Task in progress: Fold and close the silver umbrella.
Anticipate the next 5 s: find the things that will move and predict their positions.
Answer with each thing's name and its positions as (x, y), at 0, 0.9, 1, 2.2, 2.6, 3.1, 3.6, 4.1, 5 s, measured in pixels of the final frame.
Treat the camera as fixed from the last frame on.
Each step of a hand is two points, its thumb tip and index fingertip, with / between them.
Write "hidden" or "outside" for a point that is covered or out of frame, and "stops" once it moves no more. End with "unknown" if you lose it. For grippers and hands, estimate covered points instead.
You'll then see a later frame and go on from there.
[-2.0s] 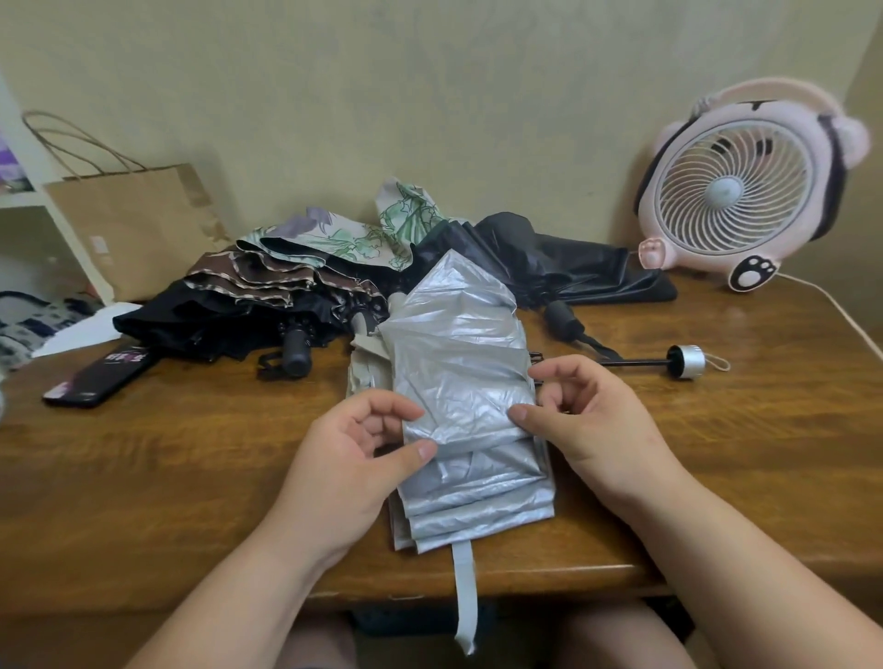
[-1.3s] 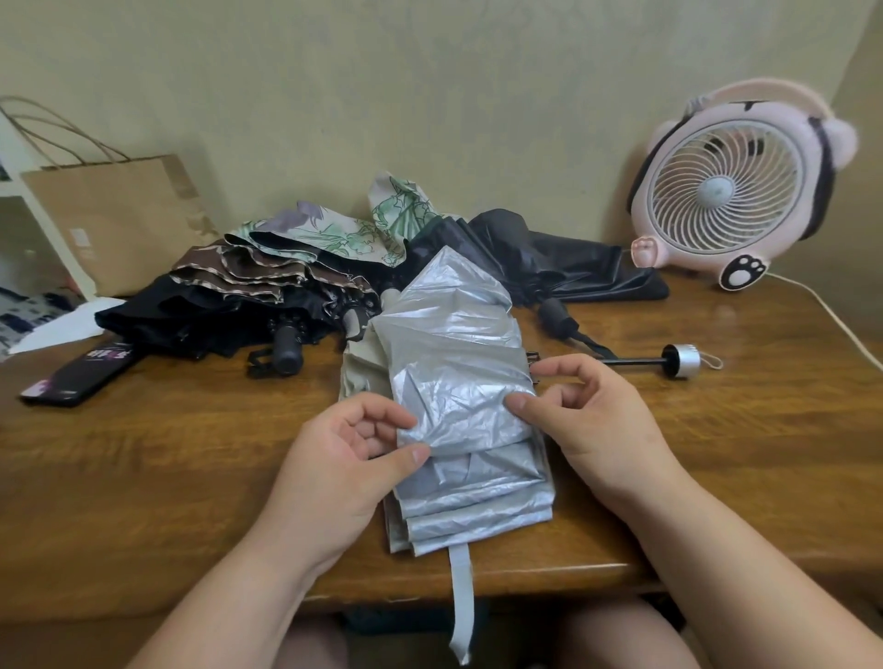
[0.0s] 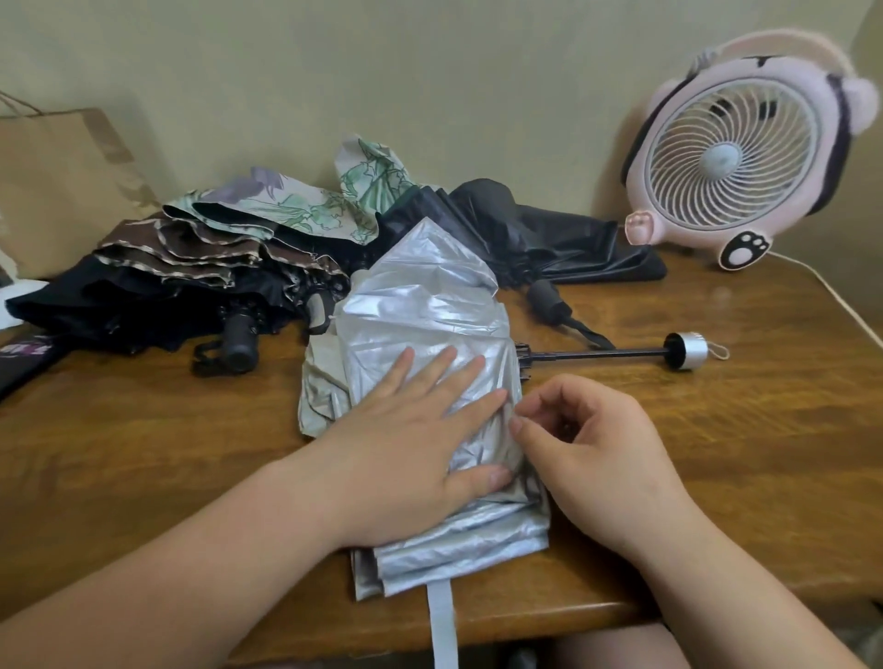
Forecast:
silver folding umbrella: (435, 393) (430, 375) (432, 379) (443, 370) (450, 386) (443, 393) (436, 399) (441, 405) (443, 403)
left hand: (507, 471)/(513, 379) (381, 383)/(411, 398) (423, 275)/(421, 300) (436, 289)/(441, 268) (436, 349)/(446, 341) (434, 368)/(438, 392) (425, 414)/(382, 388) (422, 432)/(418, 424) (509, 457)/(515, 362)
right hand: (514, 419)/(518, 418) (432, 365)/(438, 332) (428, 369)/(441, 337) (470, 421)/(457, 344) (513, 357)/(505, 336) (496, 375)/(525, 396) (504, 387)/(519, 402) (497, 417)/(495, 348) (511, 419)/(498, 396)

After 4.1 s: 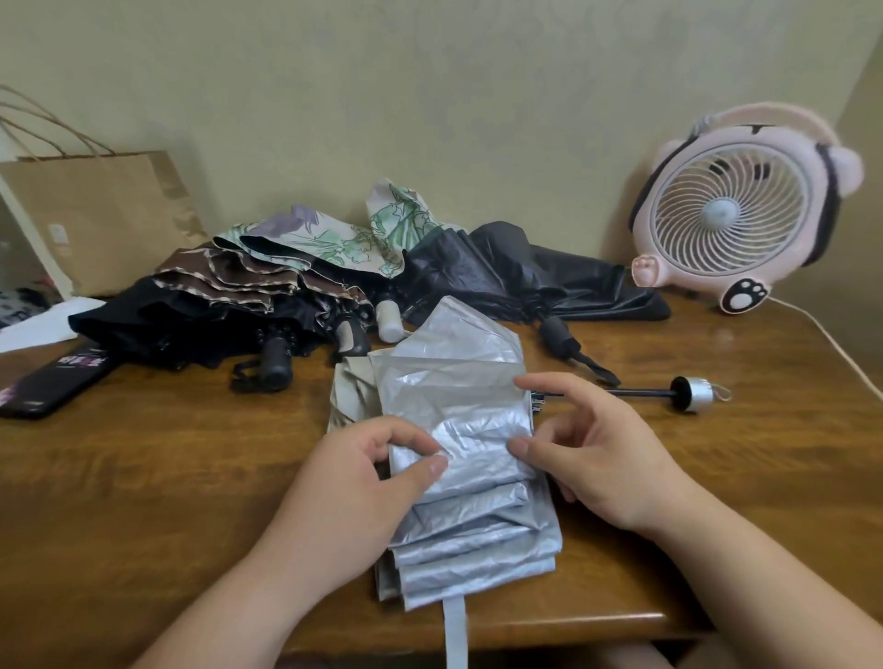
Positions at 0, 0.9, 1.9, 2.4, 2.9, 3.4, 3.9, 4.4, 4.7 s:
left hand: (445, 450)/(443, 443) (523, 478)/(529, 392) (521, 499)/(544, 418) (502, 558)/(547, 429) (505, 570)/(547, 423) (504, 576)/(544, 420) (523, 565)/(552, 434) (455, 501)/(462, 462) (455, 358)/(459, 348)
right hand: (512, 441)/(512, 378) (524, 444)/(513, 422) (526, 520)/(531, 454) (527, 503)/(530, 425) (547, 495)/(559, 459) (528, 489)/(528, 432) (565, 403)/(563, 382) (448, 416)/(445, 335) (450, 416)/(468, 358)

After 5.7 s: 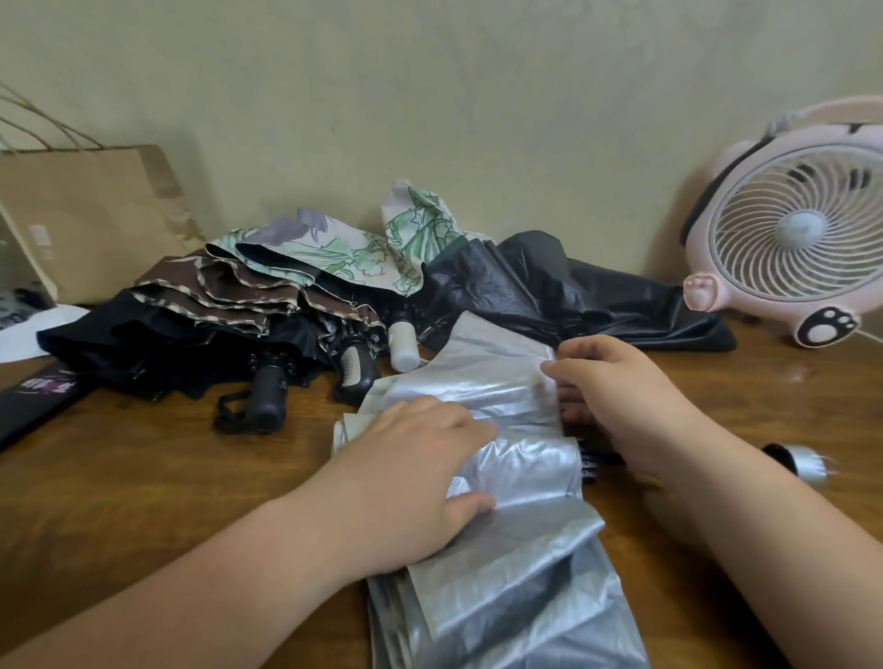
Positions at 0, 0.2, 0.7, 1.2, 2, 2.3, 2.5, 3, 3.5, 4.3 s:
silver folding umbrella: (490, 469) (489, 470) (486, 469) (490, 471) (492, 526) (496, 553) (501, 549) (492, 555) (492, 547) (497, 508)
left hand: (509, 485)/(515, 406) (531, 523)/(549, 424) (532, 527)/(550, 429) (533, 528)/(556, 426) (446, 614)/(488, 596) (481, 508)/(401, 480) (454, 503)/(414, 466) (451, 576)/(445, 550) (522, 448)/(521, 377) (542, 517)/(562, 420)
right hand: (540, 364)/(554, 349) (558, 360)/(564, 335) (562, 329)/(553, 323) (598, 301)/(559, 269) (556, 529)/(560, 492) (565, 534)/(551, 506) (561, 518)/(567, 492) (555, 516)/(558, 476) (549, 523)/(537, 526) (537, 424)/(525, 413)

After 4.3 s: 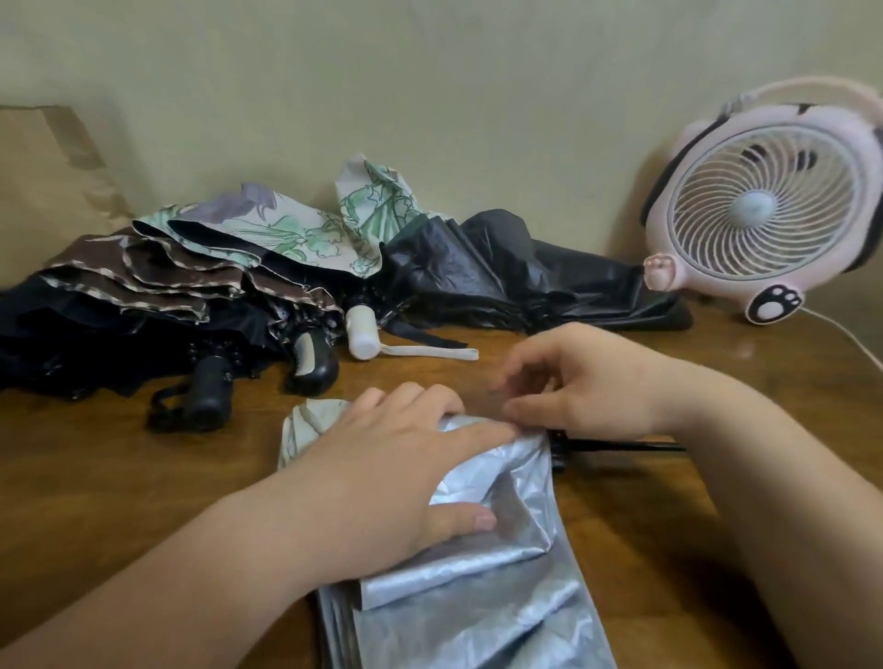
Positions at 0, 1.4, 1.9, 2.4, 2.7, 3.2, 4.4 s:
silver folding umbrella: (462, 497) (464, 492) (485, 496) (472, 383) (463, 372) (390, 351) (390, 324)
left hand: (508, 504)/(527, 402) (489, 463)/(468, 423) (511, 476)/(480, 454) (503, 366)/(457, 327) (489, 410)/(477, 322) (411, 362)/(432, 282) (391, 354)/(357, 358)
right hand: (502, 408)/(490, 397) (537, 461)/(508, 441) (568, 457)/(517, 395) (573, 277)/(565, 292) (444, 256)/(455, 240) (306, 171)/(378, 226) (345, 195)/(456, 269)

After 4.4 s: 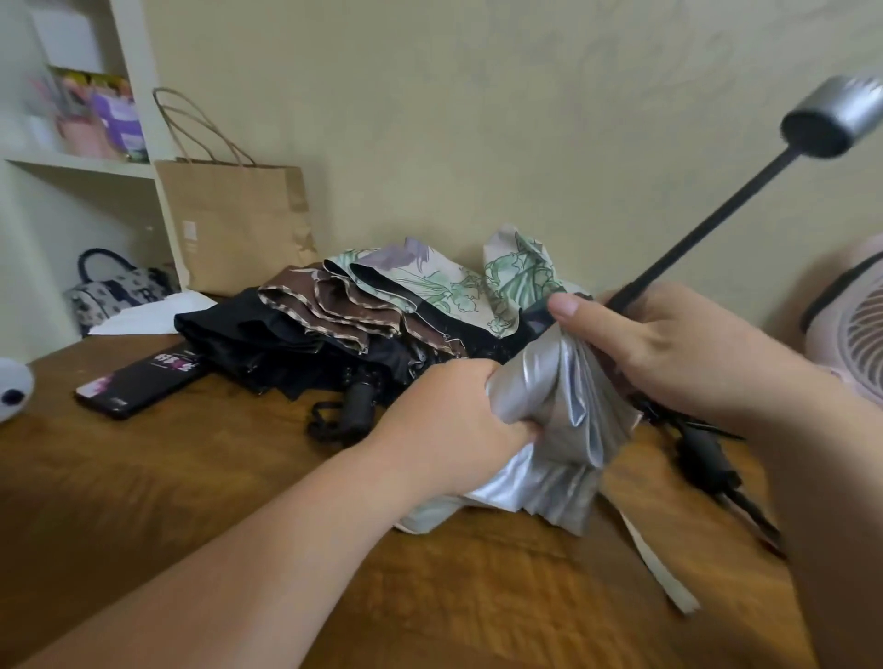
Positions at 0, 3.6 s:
silver folding umbrella: (545, 400) (585, 429)
left hand: (533, 424)/(502, 421) (561, 467)/(555, 419)
right hand: (548, 291)/(619, 362) (571, 484)/(634, 473)

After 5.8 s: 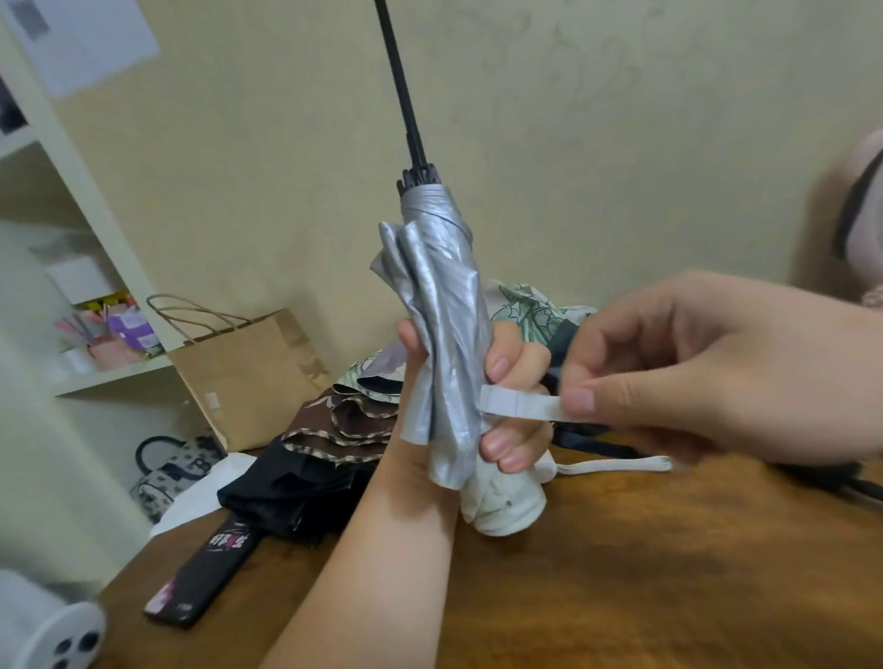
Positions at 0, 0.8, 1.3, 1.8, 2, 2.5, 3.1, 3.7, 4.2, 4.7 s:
silver folding umbrella: (448, 324) (503, 331) (522, 336) (592, 427) (589, 441) (596, 423) (586, 345) (626, 262) (621, 255) (620, 252)
right hand: (542, 408)/(574, 421) (578, 409)/(603, 433) (581, 375)/(626, 390) (605, 404)/(598, 378) (610, 439)/(643, 418) (614, 504)/(560, 366) (637, 384)/(649, 379) (633, 325)/(657, 282) (621, 314)/(660, 270) (584, 299)/(658, 268)

